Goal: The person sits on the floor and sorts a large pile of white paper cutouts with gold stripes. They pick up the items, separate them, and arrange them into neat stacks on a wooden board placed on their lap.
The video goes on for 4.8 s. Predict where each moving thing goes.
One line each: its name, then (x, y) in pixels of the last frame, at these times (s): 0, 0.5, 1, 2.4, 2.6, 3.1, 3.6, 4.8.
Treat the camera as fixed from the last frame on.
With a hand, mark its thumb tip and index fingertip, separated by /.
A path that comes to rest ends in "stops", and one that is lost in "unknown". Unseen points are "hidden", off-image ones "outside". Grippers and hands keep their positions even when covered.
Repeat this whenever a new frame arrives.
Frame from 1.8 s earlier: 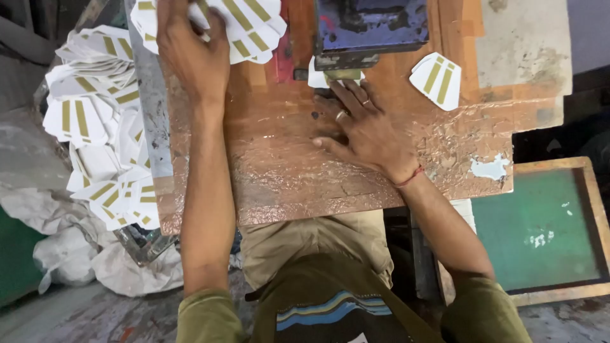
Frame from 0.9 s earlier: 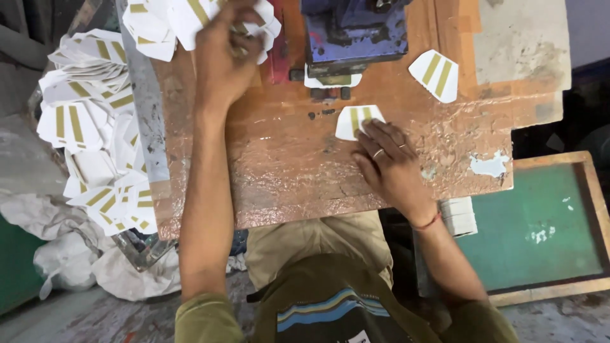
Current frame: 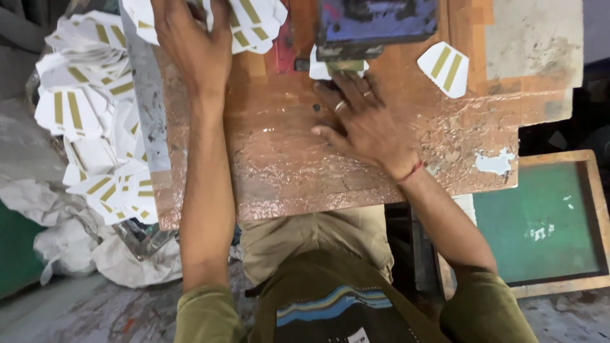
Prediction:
white cutout with gold stripes: (444, 69) (440, 56) (364, 111) (340, 67) (340, 67) (338, 73) hidden hidden
loose bunch of gold-striped cutouts: (210, 19) (210, 19) (210, 19) (210, 19) (210, 19) (210, 19) (210, 19) (251, 15)
left hand: outside outside (292, 42)/(290, 9) (220, 1)/outside (254, 17)/outside (301, 67)/(300, 63) unknown
right hand: (315, 130)/(320, 84) (445, 67)/(444, 65) (344, 172)/(354, 132) (337, 176)/(336, 155) (345, 179)/(342, 169) (385, 166)/(376, 181) (439, 186)/(445, 182) (407, 155)/(414, 161)

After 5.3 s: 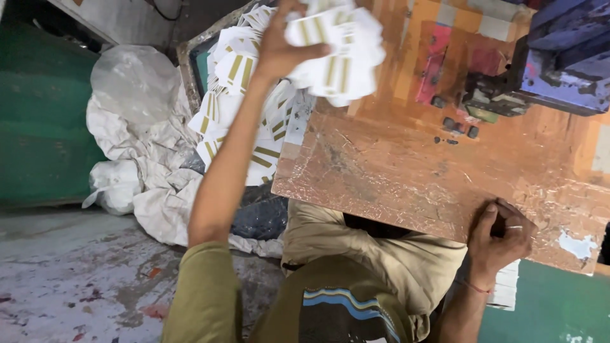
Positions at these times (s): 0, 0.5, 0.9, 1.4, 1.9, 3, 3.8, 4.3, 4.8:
loose bunch of gold-striped cutouts: (335, 52) (257, 63) (263, 61) (254, 58) (254, 55) hidden hidden hidden hidden
thick neat stack of white cutouts: (504, 286) (504, 286) (504, 286) (504, 286) (504, 286) (504, 286) (480, 269) (547, 322) outside
left hand: (329, 49)/(304, 15) (249, 70)/(233, 24) (256, 72)/(234, 13) (282, 73)/(272, 38) (289, 92)/(290, 52) (324, 155)/(308, 120) (369, 184)/(372, 162) (367, 182)/(369, 161) (370, 188)/(377, 165)
right hand: (495, 210)/(493, 209) (494, 211)/(491, 211) (494, 211)/(490, 210) (492, 208)/(490, 211) (491, 207)/(490, 209) (499, 276)/(523, 300) (466, 266)/(489, 288) (539, 320)/(539, 310) outside

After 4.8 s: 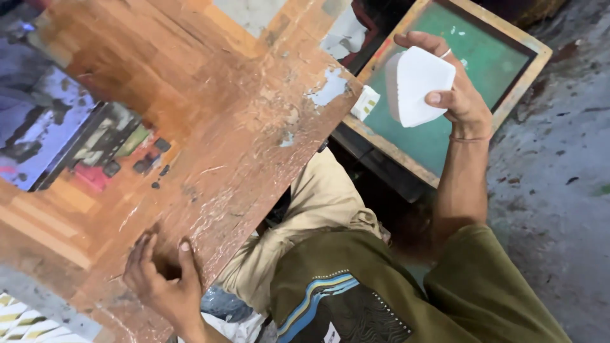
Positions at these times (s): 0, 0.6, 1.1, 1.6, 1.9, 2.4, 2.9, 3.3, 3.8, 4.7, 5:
thick neat stack of white cutouts: (419, 87) (414, 72) (277, 133) (208, 184) (222, 153) (219, 112) (221, 23) outside outside hidden hidden
left hand: (183, 244)/(153, 238) (180, 234)/(152, 230) (181, 249)/(148, 243) (168, 240)/(134, 240) (169, 240)/(133, 237) (215, 192)/(161, 170) (304, 66)/outside (242, 18)/outside (243, 0)/outside outside outside
right hand: (432, 97)/(414, 35) (430, 85)/(415, 35) (337, 104)/(333, 39) (257, 126)/(230, 70) (262, 108)/(248, 56) (257, 76)/outside (241, 9)/outside outside outside (66, 327)/(36, 315) outside

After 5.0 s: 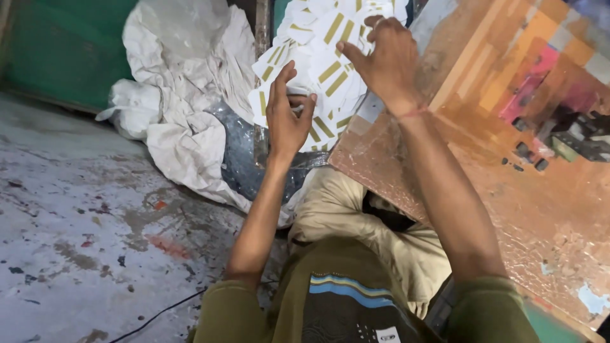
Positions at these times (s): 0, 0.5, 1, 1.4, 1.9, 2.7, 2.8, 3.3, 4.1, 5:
small stack of gold-striped cutouts: hidden (368, 24) (277, 116) (287, 119) (326, 95) (386, 161) (365, 156) (313, 146) (296, 138) (365, 134)
few gold-striped white cutouts: hidden hidden (335, 67) (337, 65) (390, 61) (425, 122) (435, 121) hidden hidden hidden
fanned handful of gold-striped cutouts: hidden hidden hidden hidden hidden hidden hidden (352, 54) (371, 42) (435, 92)
left hand: (311, 96)/(289, 62) (296, 85)/(286, 63) (275, 101)/(287, 89) (287, 103)/(298, 94) (332, 82)/(342, 71) (392, 160)/(388, 143) (373, 153)/(371, 138) (306, 142)/(316, 111) (292, 120)/(304, 103) (375, 125)/(386, 114)
right hand: (343, 45)/(367, 29) (380, 24)/(382, 21) (335, 84)/(361, 39) (348, 65)/(358, 51) (395, 61)/(399, 41) (443, 140)/(447, 127) (451, 134)/(457, 125) (365, 106)/(375, 90) (366, 46)/(369, 41) (440, 103)/(437, 94)

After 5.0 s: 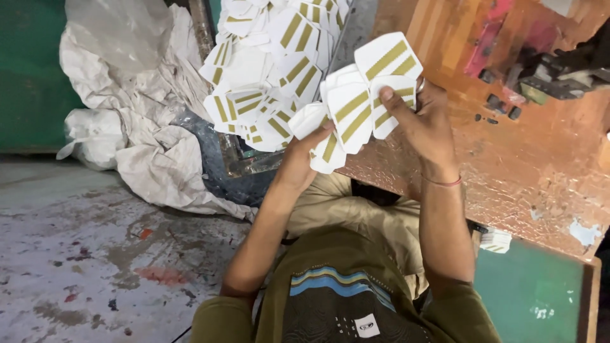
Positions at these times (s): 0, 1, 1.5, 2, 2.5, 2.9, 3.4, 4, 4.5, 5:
small stack of gold-striped cutouts: (319, 136) (311, 181) (282, 176) (269, 160) (269, 154) (268, 152) (273, 149) (266, 149) (263, 155) (261, 155)
fanned handful of gold-striped cutouts: (376, 86) (348, 191) hidden hidden hidden hidden hidden hidden hidden hidden
white cutout with gold stripes: hidden hidden hidden hidden hidden hidden (287, 70) (293, 134) (270, 161) hidden
left hand: (326, 127)/(337, 110) (316, 170)/(328, 144) (275, 178)/(296, 141) (267, 148)/(278, 127) (271, 140)/(280, 121) (268, 136)/(277, 118) (256, 139)/(282, 116) (255, 140)/(280, 114) (251, 140)/(273, 119) (254, 138)/(273, 120)
right hand: (384, 94)/(381, 85) (337, 181)/(352, 147) (302, 82)/(309, 48) (294, 86)/(301, 51) (293, 58)/(300, 48) (298, 44)/(305, 33) (289, 90)/(290, 71) (295, 117)/(296, 108) (298, 63)/(300, 34) (302, 39)/(307, 38)

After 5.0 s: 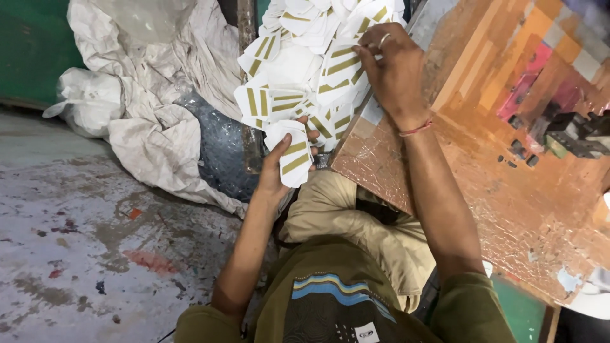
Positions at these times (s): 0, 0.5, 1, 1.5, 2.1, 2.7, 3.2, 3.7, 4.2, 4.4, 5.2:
white cutout with gold stripes: (343, 61) (401, 70) (293, 174) hidden hidden hidden hidden hidden hidden hidden hidden
white cutout with gold stripes: hidden hidden hidden hidden hidden hidden (359, 61) (360, 55) (369, 35) (340, 107) hidden
white cutout with gold stripes: hidden hidden hidden hidden hidden hidden hidden hidden hidden (359, 59) (329, 138)
left hand: (289, 134)/(306, 118) (285, 126)/(311, 113) (284, 145)/(306, 123) (285, 139)/(296, 117) (297, 143)/(297, 114) (293, 146)/(306, 116) (285, 136)/(302, 118) (306, 161)/(312, 127) (302, 148)/(300, 112) (288, 146)/(304, 111) (285, 151)/(303, 114)
right hand: (358, 44)/(364, 44) (429, 58)/(428, 47) (364, 76)/(367, 68) (360, 58)/(365, 46) (362, 52)/(373, 50) (337, 86)/(344, 65) (328, 150)/(325, 143) (351, 71)/(362, 41) (375, 38)/(377, 38) (357, 81)/(357, 70) (335, 115)/(339, 92)

